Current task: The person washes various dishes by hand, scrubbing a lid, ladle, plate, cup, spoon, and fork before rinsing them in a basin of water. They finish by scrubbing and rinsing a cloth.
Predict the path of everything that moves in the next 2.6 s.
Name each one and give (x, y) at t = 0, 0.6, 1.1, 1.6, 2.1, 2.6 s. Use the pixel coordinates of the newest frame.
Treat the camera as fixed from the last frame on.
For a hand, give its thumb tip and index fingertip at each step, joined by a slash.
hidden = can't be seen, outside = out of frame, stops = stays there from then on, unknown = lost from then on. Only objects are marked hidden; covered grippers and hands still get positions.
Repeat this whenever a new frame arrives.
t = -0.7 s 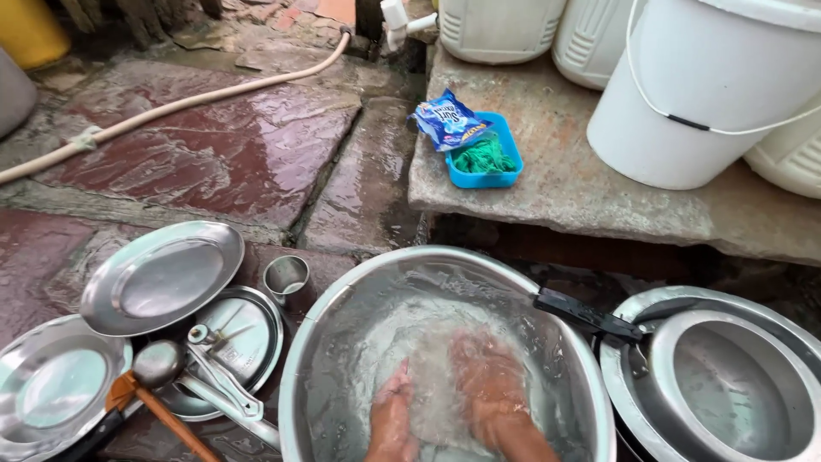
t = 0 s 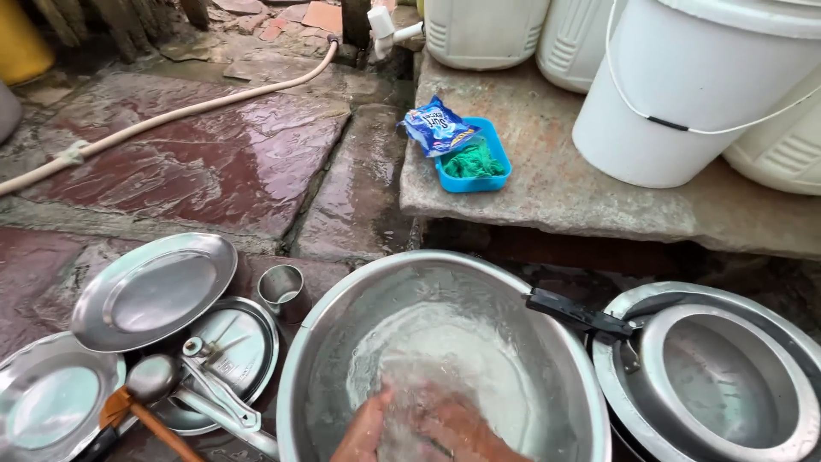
rectangular steel tray: (413, 413) (400, 391) (379, 401) (257, 344) (177, 299) (182, 298)
left hand: (399, 383)/(412, 390) (363, 361)/(357, 351) (366, 341)/(363, 330) (251, 297)/(251, 280) (132, 284)/(115, 290) (139, 316)/(133, 319)

